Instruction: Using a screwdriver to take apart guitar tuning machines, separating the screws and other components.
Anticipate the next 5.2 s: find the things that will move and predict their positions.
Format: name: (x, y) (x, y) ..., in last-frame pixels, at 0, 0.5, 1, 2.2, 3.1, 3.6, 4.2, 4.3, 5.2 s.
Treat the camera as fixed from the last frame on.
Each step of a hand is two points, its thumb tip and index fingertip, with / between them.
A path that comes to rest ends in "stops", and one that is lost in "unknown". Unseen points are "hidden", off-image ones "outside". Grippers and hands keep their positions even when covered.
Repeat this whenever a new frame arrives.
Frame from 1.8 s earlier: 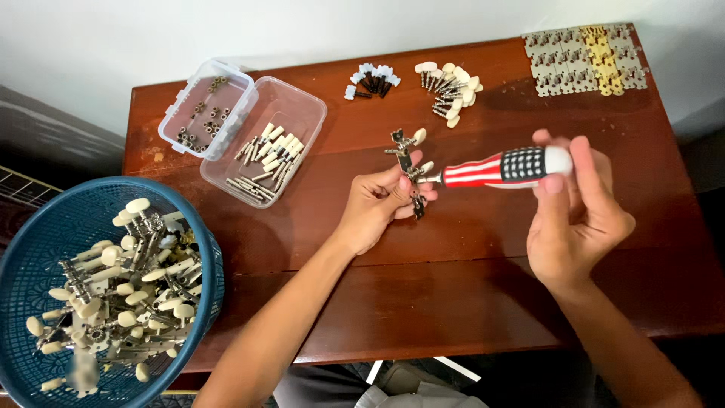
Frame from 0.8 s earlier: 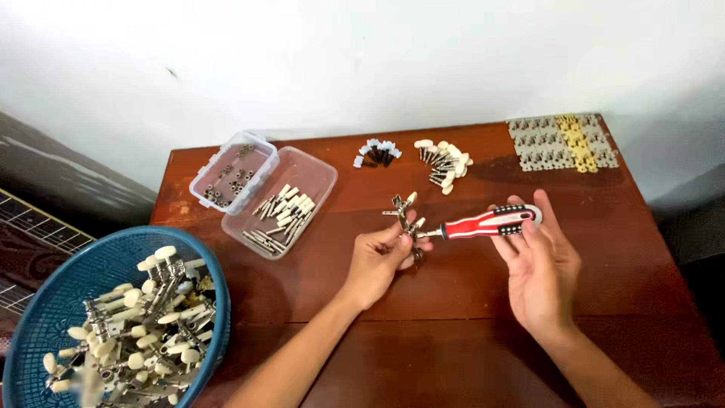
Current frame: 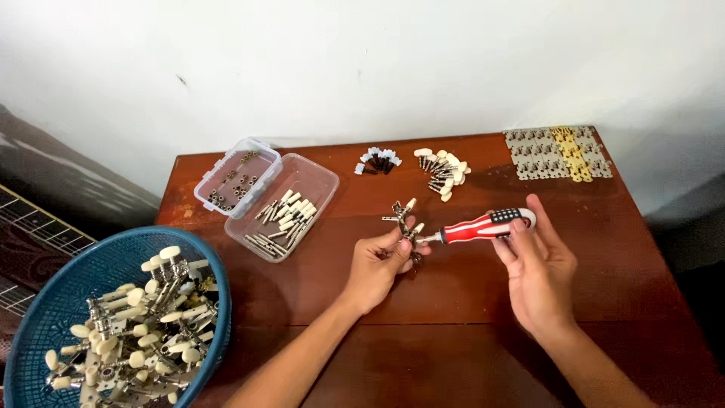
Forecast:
right hand: (520, 230)/(532, 201) (522, 226)/(533, 201) (525, 223)/(529, 195) (526, 231)/(532, 199) (530, 224)/(521, 200) (520, 236)/(519, 202) (525, 233)/(520, 204) (544, 225)/(521, 204) (524, 238)/(526, 203)

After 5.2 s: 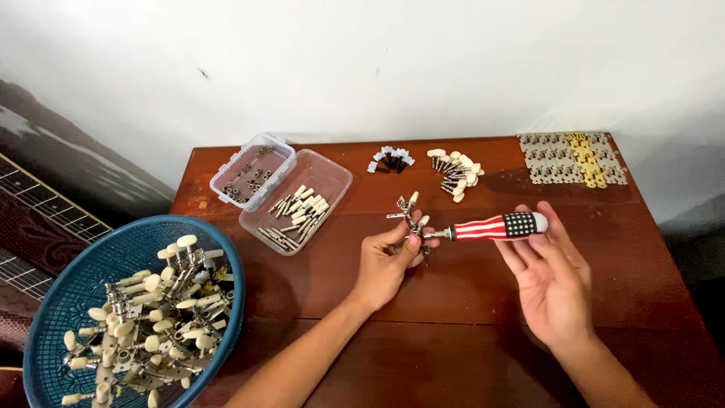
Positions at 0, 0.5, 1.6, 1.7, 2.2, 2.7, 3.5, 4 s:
American flag screwdriver: (488, 228) (492, 234) (490, 234) (492, 234) (536, 259) (499, 251) (507, 257) (507, 257)
right hand: (537, 240)/(540, 205) (537, 234)/(536, 205) (530, 235)/(526, 215) (531, 233)/(527, 214) (542, 214)/(541, 195) (479, 253)/(472, 223) (716, 196)/(627, 190) (610, 407)/(593, 378)

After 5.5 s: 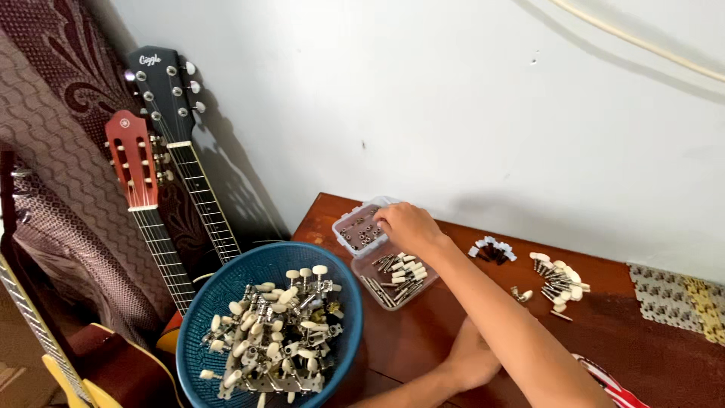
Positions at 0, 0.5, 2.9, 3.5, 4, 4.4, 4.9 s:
metal tuning machine plate: (520, 298) (522, 335) (507, 309) (501, 310) (464, 281) (457, 277) (467, 283)
small brass gear: (543, 399) (543, 399) (359, 230) hidden hidden hidden hidden
tuning key with cream knob: hidden hidden (520, 320) (498, 297) (476, 275) (470, 270) (480, 278)
left hand: (510, 339)/(520, 335) (523, 331)/(534, 326) (521, 391)/(522, 390) (504, 315)/(511, 307) (459, 282)/(467, 268) (452, 280)/(461, 267) (462, 283)/(472, 274)
right hand: (380, 225)/(378, 226) (431, 240)/(427, 230) (363, 234)/(363, 233) (533, 322)/(528, 311) (554, 372)/(547, 360) (575, 327)/(581, 318) (573, 321)/(568, 319)

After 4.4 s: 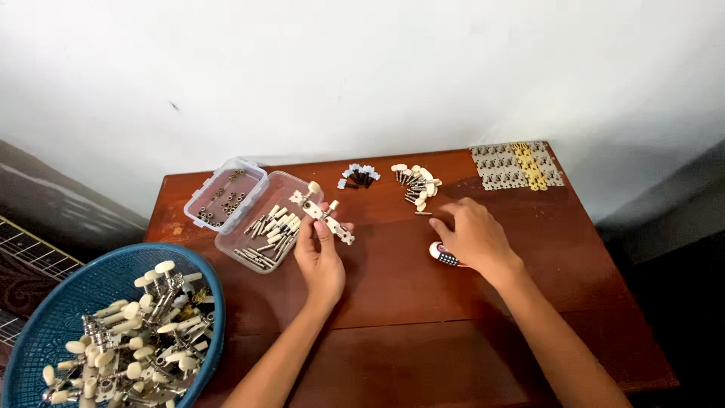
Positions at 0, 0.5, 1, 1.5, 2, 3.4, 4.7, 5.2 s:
American flag screwdriver: (455, 258) (455, 258) (455, 258) (455, 258) (455, 258) (455, 258) (473, 250) (458, 250)
metal tuning machine plate: (322, 218) (334, 220) (377, 250) (371, 216) (375, 237) (378, 232) (378, 246) (370, 237)
metal string post: (423, 213) (426, 216) (330, 208) (276, 237) hidden hidden hidden hidden
tuning key with cream knob: (332, 206) (344, 210) (358, 218) (373, 225) (387, 233) (433, 197) hidden hidden
left hand: (315, 222)/(324, 206) (327, 222)/(337, 208) (374, 231)/(384, 229) (367, 247)/(375, 244) (367, 234)/(382, 225) (380, 240)/(382, 225) (381, 247)/(388, 241) (359, 231)/(389, 226)
right hand: (436, 221)/(441, 211) (434, 217)/(433, 216) (336, 208)/(338, 206) (283, 232)/(277, 232) (401, 237)/(404, 223) (433, 204)/(436, 198) (457, 245)/(472, 230) (460, 260)/(462, 241)

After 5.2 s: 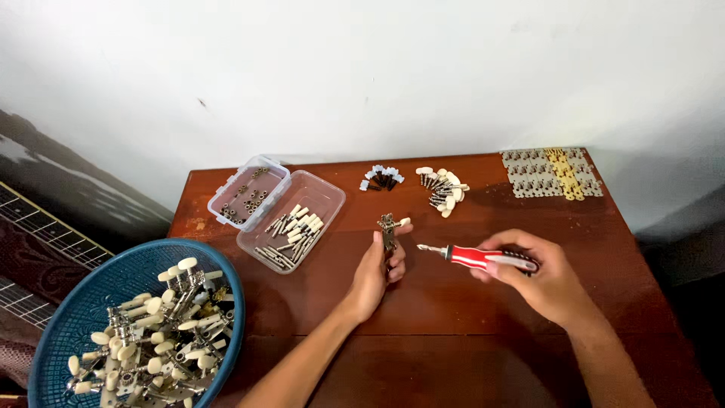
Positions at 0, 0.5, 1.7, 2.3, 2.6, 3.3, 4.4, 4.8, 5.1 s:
American flag screwdriver: (481, 258) (463, 262) (438, 277) (440, 275) (440, 282) (445, 278) (450, 278) (457, 274) (455, 272)
metal tuning machine plate: (390, 240) (396, 241) (393, 244) (397, 247) (400, 248) (395, 245) (399, 251) stops
left hand: (379, 234)/(410, 230) (384, 236)/(405, 250) (387, 244)/(387, 263) (392, 252)/(393, 266) (395, 253)/(392, 268) (382, 245)/(398, 263) (390, 247)/(412, 266) stops
right hand: (485, 270)/(487, 250) (458, 266)/(460, 251) (441, 267)/(428, 289) (441, 274)/(448, 303) (436, 285)/(445, 281) (435, 282)/(446, 269) (465, 303)/(478, 281) (483, 300)/(483, 272) (494, 302)/(484, 268)

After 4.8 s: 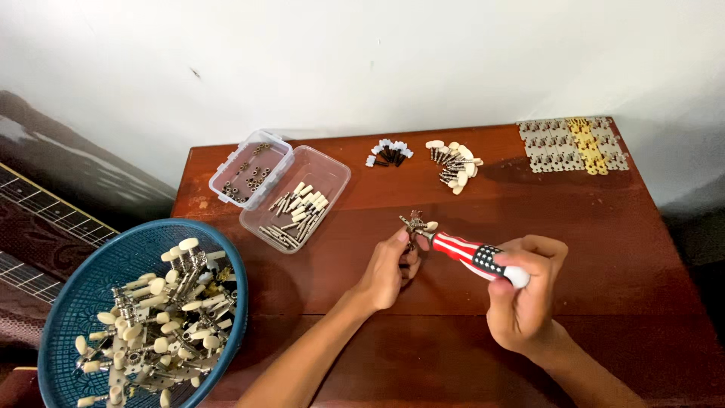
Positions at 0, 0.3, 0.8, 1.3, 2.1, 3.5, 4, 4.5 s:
American flag screwdriver: (471, 255) (469, 253) (465, 246) (470, 239) (479, 230) (477, 243) (472, 236) (480, 235)
left hand: (405, 229)/(426, 250) (404, 227)/(422, 249) (404, 228)/(422, 248) (404, 228)/(423, 247) (407, 231)/(425, 249) (418, 242)/(433, 251) stops
right hand: (500, 284)/(500, 254) (512, 286)/(501, 250) (499, 274)/(511, 244) (495, 263)/(508, 249) (528, 248)/(534, 210) (507, 265)/(525, 223) (521, 261)/(527, 215) (521, 249)/(548, 205)

